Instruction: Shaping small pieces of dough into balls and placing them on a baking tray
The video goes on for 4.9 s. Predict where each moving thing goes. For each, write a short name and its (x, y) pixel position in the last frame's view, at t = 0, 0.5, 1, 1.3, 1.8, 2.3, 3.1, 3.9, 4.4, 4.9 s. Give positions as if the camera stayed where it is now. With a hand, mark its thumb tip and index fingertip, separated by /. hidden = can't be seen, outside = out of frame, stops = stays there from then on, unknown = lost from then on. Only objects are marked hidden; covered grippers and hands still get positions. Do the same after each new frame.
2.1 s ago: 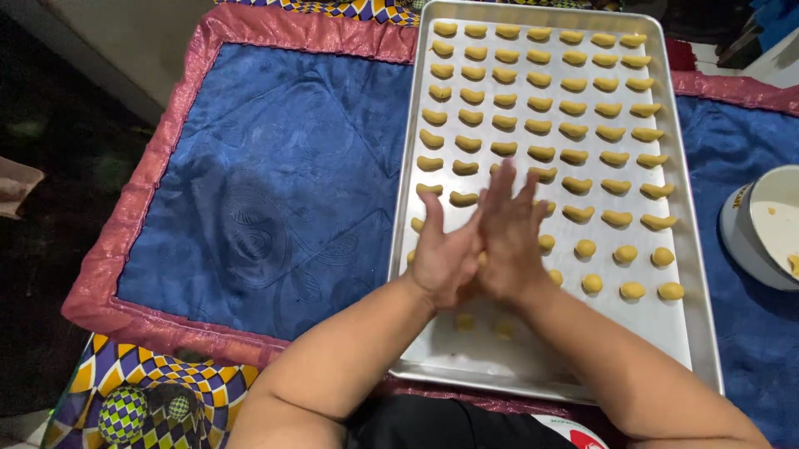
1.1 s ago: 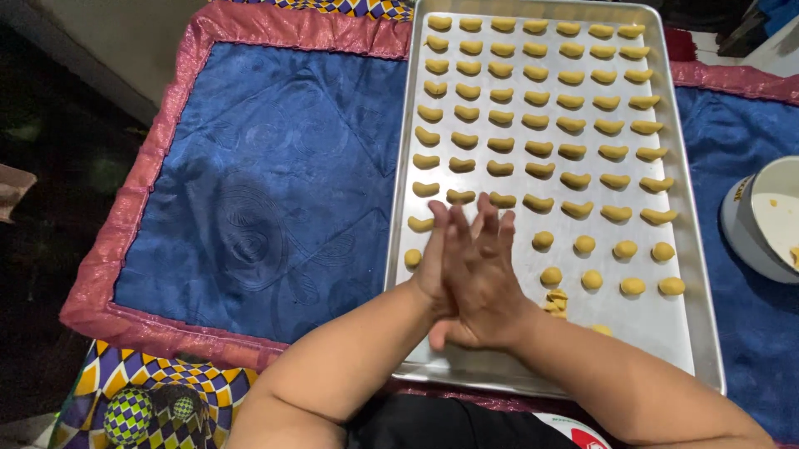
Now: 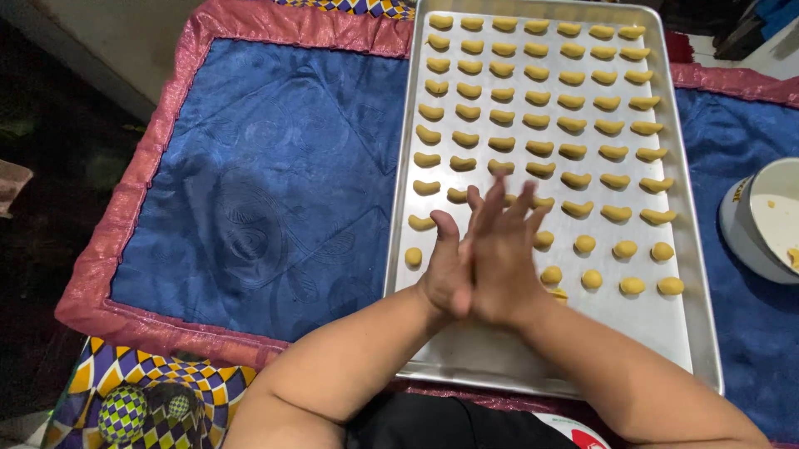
small yellow dough piece: hidden hidden hidden hidden (468, 244) (464, 242) (472, 222) (464, 232) stops
left hand: (431, 207)/(509, 167) (420, 208)/(507, 193) (422, 205)/(500, 176) (425, 200)/(503, 179) (408, 188)/(490, 179) (465, 191)/(446, 162) (427, 165)/(408, 154) (457, 231)/(458, 199) (453, 240)/(456, 224) (445, 240)/(446, 206)
right hand: (453, 308)/(491, 190) (440, 350)/(470, 219) (442, 250)/(523, 158) (445, 323)/(484, 196) (472, 254)/(482, 206) (476, 239)/(467, 236) (486, 227)/(482, 219) (480, 242)/(477, 237) (481, 239)/(467, 235) (477, 243)/(468, 234)

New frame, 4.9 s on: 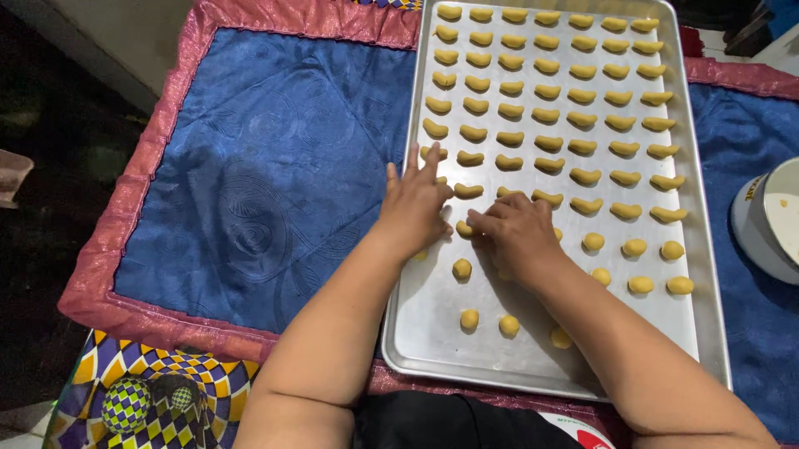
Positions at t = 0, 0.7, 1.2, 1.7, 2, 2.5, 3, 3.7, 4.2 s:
small yellow dough piece: hidden (510, 234) (507, 233) (496, 210) (483, 248) hidden hidden hidden (498, 236)
left hand: (448, 237)/(449, 202) (431, 232)/(428, 211) (469, 239)/(468, 221) (486, 187)/(472, 156) (453, 180)/(524, 209) (468, 158)/(557, 177) (466, 172)/(552, 199) (498, 181)/(533, 201) (504, 184)/(532, 200)
right hand: (481, 240)/(472, 231) (530, 247)/(523, 225) (508, 250)/(506, 231) (492, 223)/(499, 200) (492, 246)/(501, 160) (460, 307)/(503, 181) (439, 315)/(465, 207) (491, 248)/(488, 238) (540, 243)/(540, 228)

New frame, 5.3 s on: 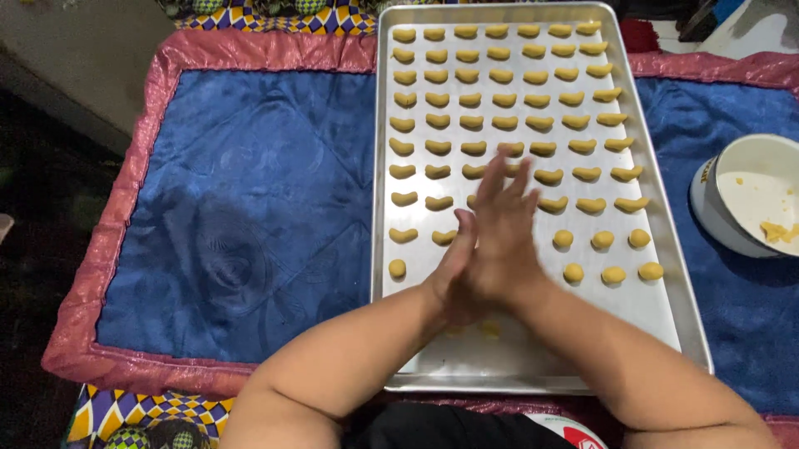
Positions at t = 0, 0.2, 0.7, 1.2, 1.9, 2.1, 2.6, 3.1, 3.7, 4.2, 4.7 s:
left hand: (428, 193)/(510, 207) (423, 191)/(492, 199) (434, 196)/(526, 203) (426, 184)/(496, 203) (423, 183)/(502, 173) (429, 319)/(444, 194) (413, 182)/(486, 183) (430, 191)/(514, 199) (435, 215)/(503, 181) (429, 208)/(486, 188) (426, 211)/(490, 188)
right hand: (455, 218)/(497, 161) (428, 342)/(429, 225) (466, 268)/(505, 163) (455, 250)/(498, 181) (475, 247)/(497, 176) (451, 254)/(491, 176) (426, 304)/(460, 211) (473, 244)/(494, 174) (452, 315)/(489, 199) (444, 350)/(469, 222) (466, 267)/(517, 161)

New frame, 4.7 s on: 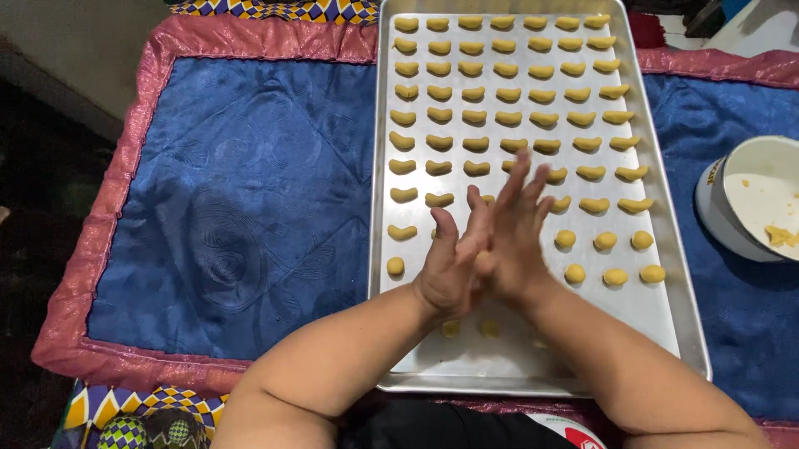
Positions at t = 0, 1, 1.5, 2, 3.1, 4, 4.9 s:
small yellow dough piece: hidden (477, 254) (463, 239) (456, 254) (486, 234) hidden hidden
left hand: (429, 213)/(494, 190) (412, 190)/(508, 190) (413, 184)/(468, 173) (441, 181)/(467, 179) (431, 158)/(438, 146) (465, 194)/(500, 214) (428, 181)/(521, 202)
right hand: (469, 271)/(523, 163) (542, 248)/(527, 148) (471, 249)/(468, 239) (459, 255)/(460, 252) (503, 244)/(492, 230) (452, 268)/(457, 249) (447, 278)/(492, 177)

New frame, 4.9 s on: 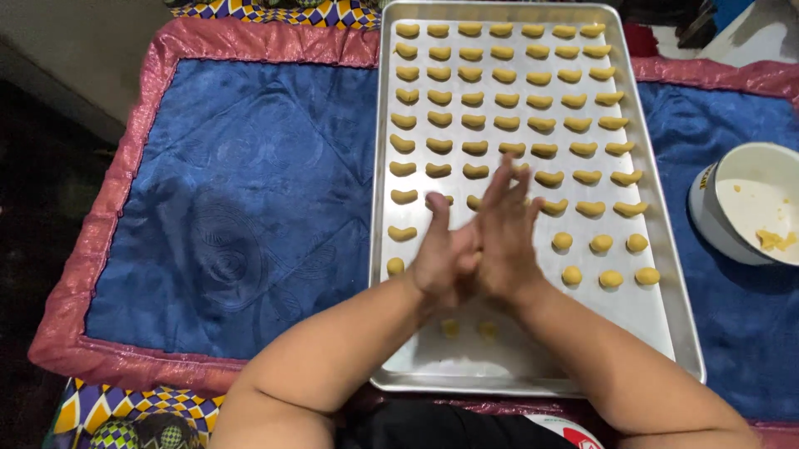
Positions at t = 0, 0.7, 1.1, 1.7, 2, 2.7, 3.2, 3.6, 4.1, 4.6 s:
small yellow dough piece: hidden (478, 260) hidden hidden hidden (484, 261) (495, 256) (487, 266) hidden hidden
left hand: (429, 182)/(519, 203) (408, 184)/(509, 165) (414, 190)/(503, 186) (449, 210)/(517, 210) (464, 210)/(534, 223) (420, 191)/(506, 174) (435, 218)/(499, 182) (439, 210)/(528, 171) (440, 213)/(505, 185) (437, 206)/(502, 181)
right hand: (447, 277)/(491, 179) (471, 243)/(491, 186) (444, 319)/(479, 208) (421, 357)/(470, 228) (470, 229)/(519, 172) (460, 252)/(506, 185) (482, 274)/(534, 163) (463, 287)/(532, 174) (450, 354)/(496, 211) (448, 340)/(486, 215)

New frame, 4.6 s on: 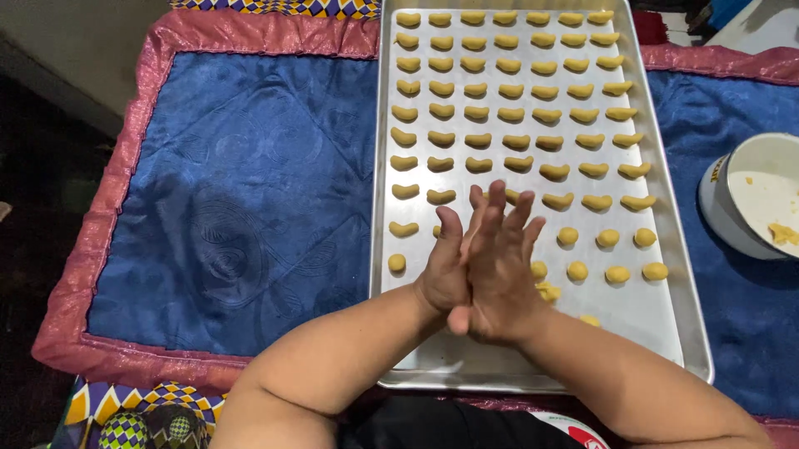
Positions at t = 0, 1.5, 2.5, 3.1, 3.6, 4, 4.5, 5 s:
small yellow dough piece: hidden hidden (522, 237) (519, 238) (520, 237) (520, 236) (506, 250) (474, 256)
left hand: (440, 199)/(508, 173) (503, 215)/(462, 172) (458, 243)/(457, 220) (442, 244)/(446, 228) (443, 242)/(446, 226) (452, 243)/(456, 217) (508, 205)/(490, 191) (464, 187)/(514, 199)
right hand: (451, 335)/(491, 208) (487, 261)/(484, 256) (538, 239)/(528, 232) (531, 249)/(527, 237) (489, 237)/(489, 230) (537, 245)/(523, 223) (520, 256)/(513, 247) (478, 259)/(475, 241)

